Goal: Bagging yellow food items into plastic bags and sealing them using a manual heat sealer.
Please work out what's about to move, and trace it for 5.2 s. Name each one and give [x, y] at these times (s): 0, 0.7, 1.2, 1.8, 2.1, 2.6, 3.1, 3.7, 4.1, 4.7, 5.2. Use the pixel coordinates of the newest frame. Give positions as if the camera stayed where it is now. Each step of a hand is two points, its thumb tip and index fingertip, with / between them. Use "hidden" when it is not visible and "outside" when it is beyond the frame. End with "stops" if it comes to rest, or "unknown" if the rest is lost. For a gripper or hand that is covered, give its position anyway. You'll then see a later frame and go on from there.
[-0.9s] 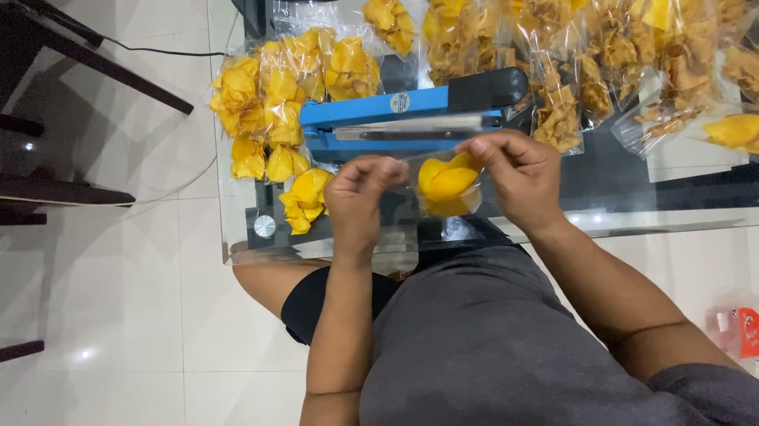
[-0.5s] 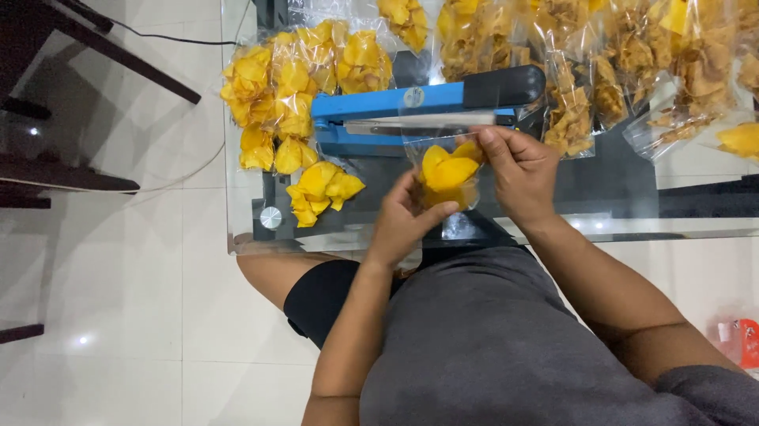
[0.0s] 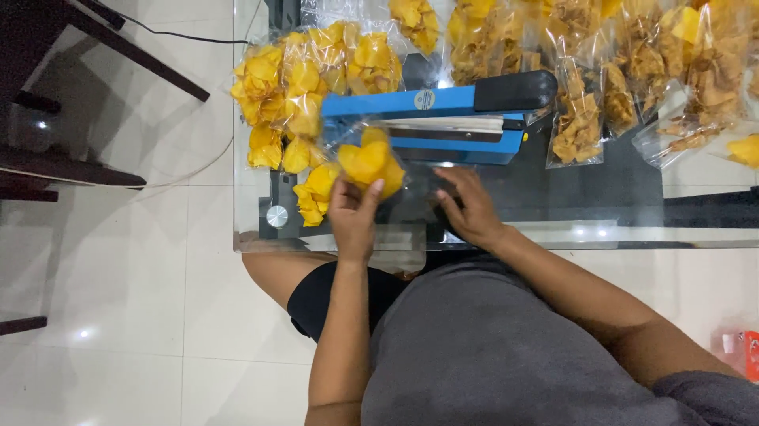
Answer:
clear bag of rounded yellow chips: [369, 163] [294, 59] [321, 56] stops
clear bag of flat yellow chips: [745, 150] [745, 150] [745, 150] [745, 150] [745, 150] [745, 150] outside outside [713, 162] [515, 199] [472, 196]
left hand: [384, 179]/[360, 159] [297, 74]/[271, 61] [312, 56]/[291, 41] [405, 183]/[423, 190] [414, 177]/[423, 195] [417, 178]/[423, 193] [432, 183]/[421, 175] [431, 182]/[422, 176] [428, 184]/[421, 179] [511, 230]/[509, 171] [473, 212]/[471, 184]
right hand: [441, 193]/[438, 170] [428, 197]/[423, 185] [428, 199]/[423, 186] [430, 198]/[425, 187] [435, 195]/[429, 187] [583, 132]/[576, 157] [748, 128]/outside outside unknown

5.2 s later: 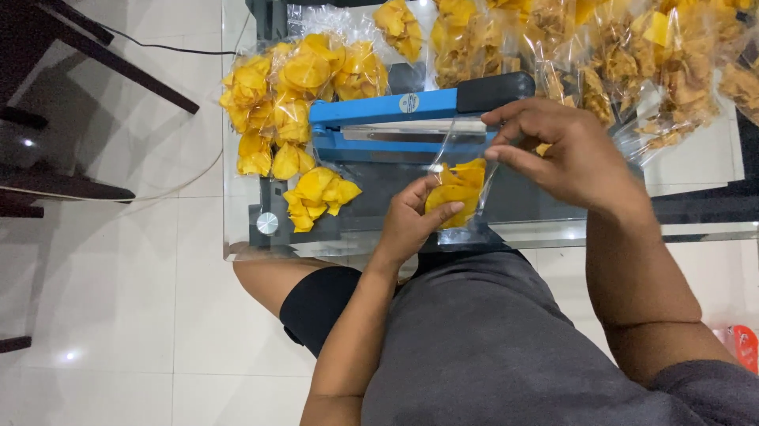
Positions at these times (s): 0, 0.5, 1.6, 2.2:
clear bag of flat yellow chips: [458, 191] [440, 190] [366, 176] [407, 176]
left hand: [460, 206]/[458, 180] [452, 207]/[432, 154] [390, 193]/[347, 144] [393, 177]/[381, 159]
right hand: [490, 156]/[494, 150] [462, 165]/[460, 157] [413, 166]/[409, 143] [431, 148]/[429, 145]

